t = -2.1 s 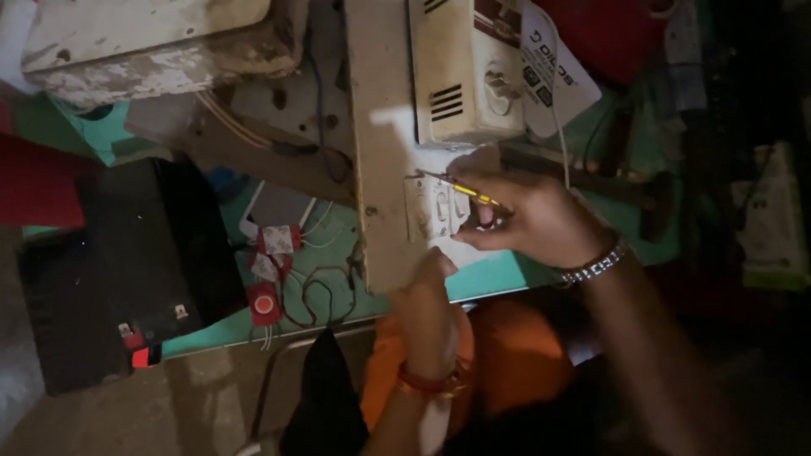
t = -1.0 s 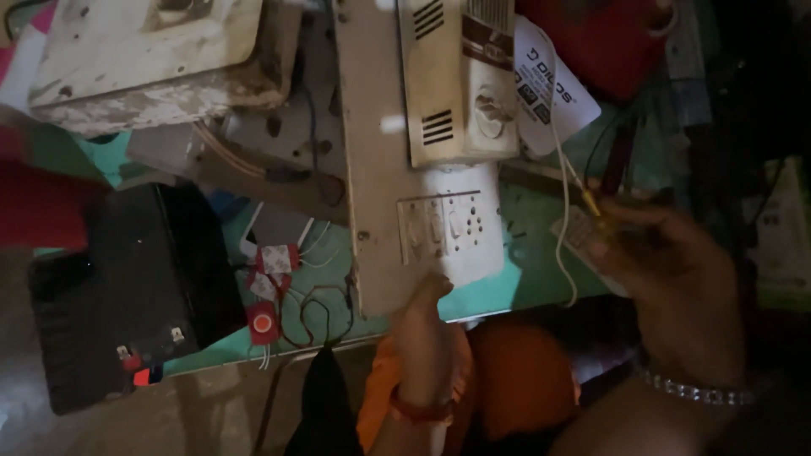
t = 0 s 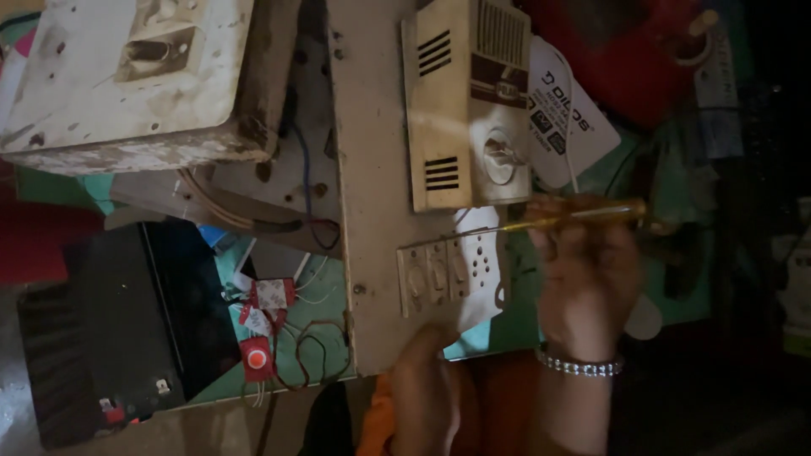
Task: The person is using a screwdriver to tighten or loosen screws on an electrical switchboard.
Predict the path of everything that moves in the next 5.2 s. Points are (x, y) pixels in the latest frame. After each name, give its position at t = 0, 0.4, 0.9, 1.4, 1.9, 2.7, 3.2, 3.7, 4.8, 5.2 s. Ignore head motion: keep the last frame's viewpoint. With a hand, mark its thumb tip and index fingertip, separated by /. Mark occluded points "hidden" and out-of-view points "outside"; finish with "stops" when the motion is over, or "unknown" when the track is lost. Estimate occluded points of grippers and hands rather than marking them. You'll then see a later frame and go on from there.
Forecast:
yellow-handled screwdriver: (558, 220) (546, 215) (546, 212) (532, 181) (541, 169) (535, 346) (487, 336) (489, 341) (596, 384) (652, 358)
switchboard panel with switches and fan regulator: (416, 186) (419, 189) (425, 190) (418, 185) (414, 184) (434, 171) (435, 170) (436, 172) (448, 161) (432, 154)
left hand: (443, 333)/(410, 291) (439, 337)/(443, 339) (446, 336)/(448, 323) (444, 328)/(413, 294) (438, 328)/(435, 325) (451, 317)/(459, 318) (457, 328)/(462, 339) (451, 327)/(451, 329) (467, 315)/(466, 283) (457, 345)/(453, 287)
right hand: (575, 223)/(575, 199) (564, 220)/(560, 195) (559, 207)/(569, 186) (537, 177)/(540, 158) (539, 167)/(542, 159) (571, 360)/(581, 362) (496, 363)/(500, 346) (516, 351)/(482, 357) (542, 359)/(553, 368) (495, 308)/(507, 304)

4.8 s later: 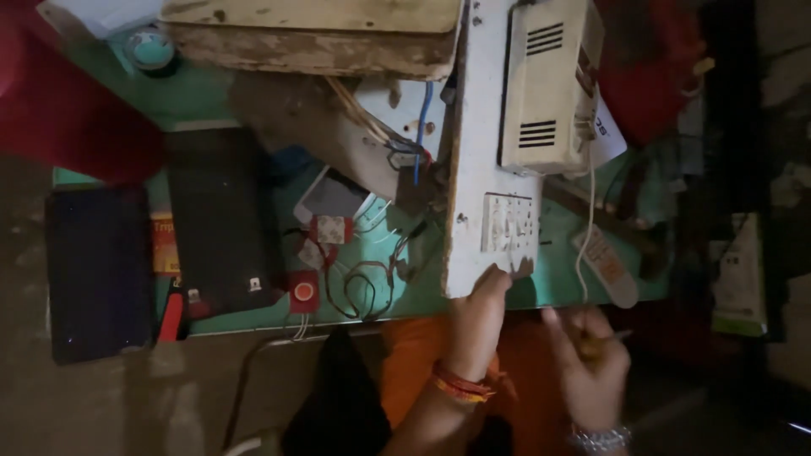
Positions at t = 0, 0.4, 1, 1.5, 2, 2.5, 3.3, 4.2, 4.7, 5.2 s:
yellow-handled screwdriver: (593, 345) (640, 321) (719, 283) (726, 281) (731, 281) (710, 285) (689, 294) (604, 293) (527, 301) (562, 282)
switchboard panel with switches and fan regulator: (504, 142) (503, 129) (650, 107) (653, 101) (649, 106) (636, 111) (600, 126) (564, 130) (516, 124) (485, 132)
left hand: (501, 275)/(501, 249) (514, 285)/(517, 235) (541, 309)/(526, 223) (538, 312)/(527, 226) (546, 312)/(537, 226) (545, 308)/(531, 223) (562, 288)/(574, 266) (535, 293)/(540, 256) (533, 262)/(518, 235) (500, 266)/(489, 255)
right hand: (549, 325)/(555, 334) (524, 272)/(538, 267) (669, 257)/(702, 267) (677, 265)/(683, 269) (679, 260)/(675, 271) (650, 267)/(666, 272) (647, 281)/(642, 263) (542, 263)/(564, 247) (513, 278)/(522, 285) (531, 275)/(543, 248)

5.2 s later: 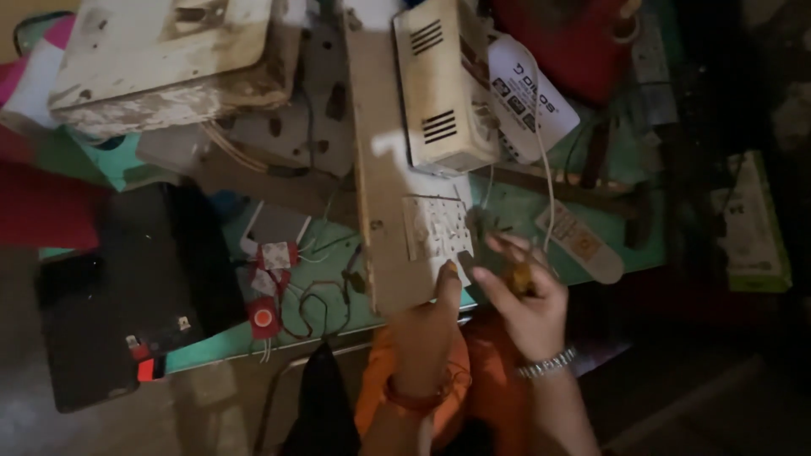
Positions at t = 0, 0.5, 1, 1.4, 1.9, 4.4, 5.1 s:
yellow-handled screwdriver: (518, 275) (467, 266) (482, 262) (527, 259) (522, 239) (494, 136) (501, 126)
switchboard panel with switches and fan regulator: (412, 142) (417, 146) (407, 146) (410, 148) (405, 145) hidden (381, 167)
left hand: (451, 270)/(442, 259) (443, 276)/(445, 262) (438, 289)/(442, 272) (451, 256)/(434, 245) (437, 281)/(447, 249) unknown
right hand: (486, 273)/(496, 243) (461, 252)/(462, 230) (455, 261)/(471, 243) (522, 267)/(527, 238) (520, 260)/(535, 233) (500, 121)/(515, 105) (507, 115)/(512, 96)

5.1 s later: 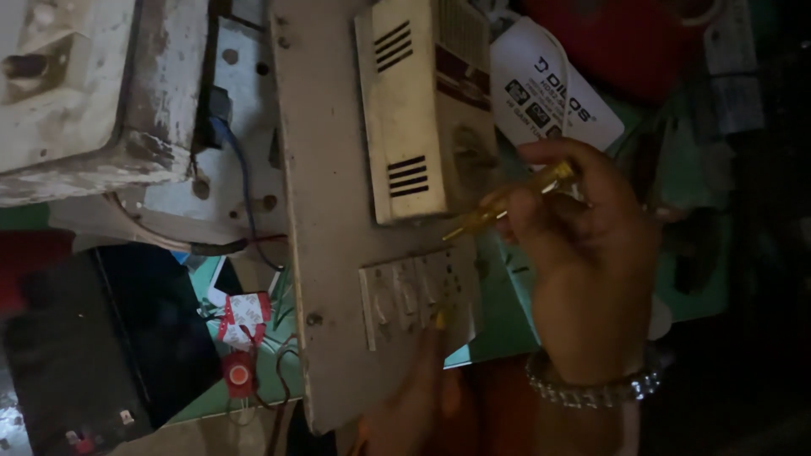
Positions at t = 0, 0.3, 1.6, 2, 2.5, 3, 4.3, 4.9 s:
yellow-handled screwdriver: (509, 203) (509, 208) (493, 221) (492, 222) (790, 296) (597, 301) (489, 365) (582, 308)
switchboard panel with switches and fan regulator: (374, 196) (373, 198) (389, 197) (384, 193) (392, 176) (394, 196) (401, 204) (401, 198)
left hand: (429, 331)/(437, 332) (436, 333)/(446, 361) (455, 363)/(453, 350) (442, 358)/(436, 337) (446, 334)/(441, 316) (447, 341)/(431, 311) (433, 359)/(432, 333) (442, 356)/(432, 332)
right hand: (518, 191)/(529, 153) (520, 190)/(525, 160) (541, 176)/(516, 216) (539, 184)/(510, 203) (785, 308)/(794, 276) (577, 302)/(590, 304) (463, 363)/(462, 342) (560, 304)/(566, 292)

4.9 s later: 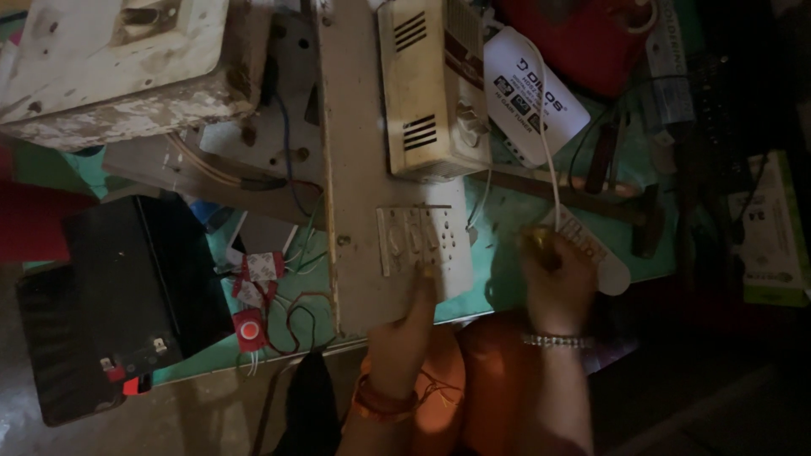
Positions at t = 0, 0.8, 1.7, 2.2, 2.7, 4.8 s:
yellow-handled screwdriver: (541, 244) (470, 275) hidden hidden hidden hidden
switchboard panel with switches and fan regulator: (393, 149) (390, 149) (526, 103) (574, 81) (576, 87) (480, 113)
left hand: (426, 283)/(418, 268) (425, 284)/(419, 266) (538, 282)/(464, 202) (534, 259)/(463, 209) (521, 255)/(455, 213) (499, 270)/(443, 214)
right hand: (523, 242)/(528, 233) (452, 274)/(453, 252) (585, 219)/(586, 210) (695, 227)/(693, 218) (760, 260)/(755, 250) unknown

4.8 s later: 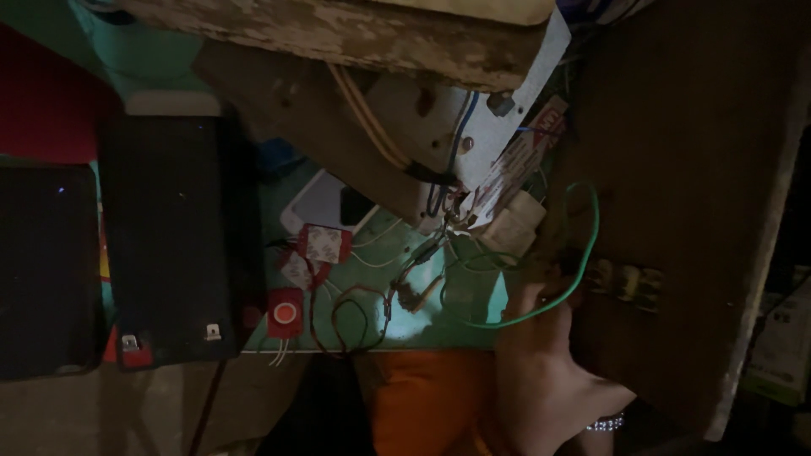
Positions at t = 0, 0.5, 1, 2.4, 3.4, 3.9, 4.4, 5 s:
yellow-handled screwdriver: hidden hidden hidden (655, 366) (636, 360) (652, 350) (652, 347) (662, 341)
switchboard panel with switches and fan regulator: (678, 196) (679, 196) (679, 194) (509, 155) (509, 157) (528, 161) (545, 163) (562, 171)
left hand: (643, 369)/(583, 285) (657, 370)/(580, 290) (652, 361)/(570, 293) (464, 328)/(471, 307) (461, 334)/(468, 310) (485, 317)/(484, 293) (502, 308)/(503, 285) (517, 317)/(503, 278)

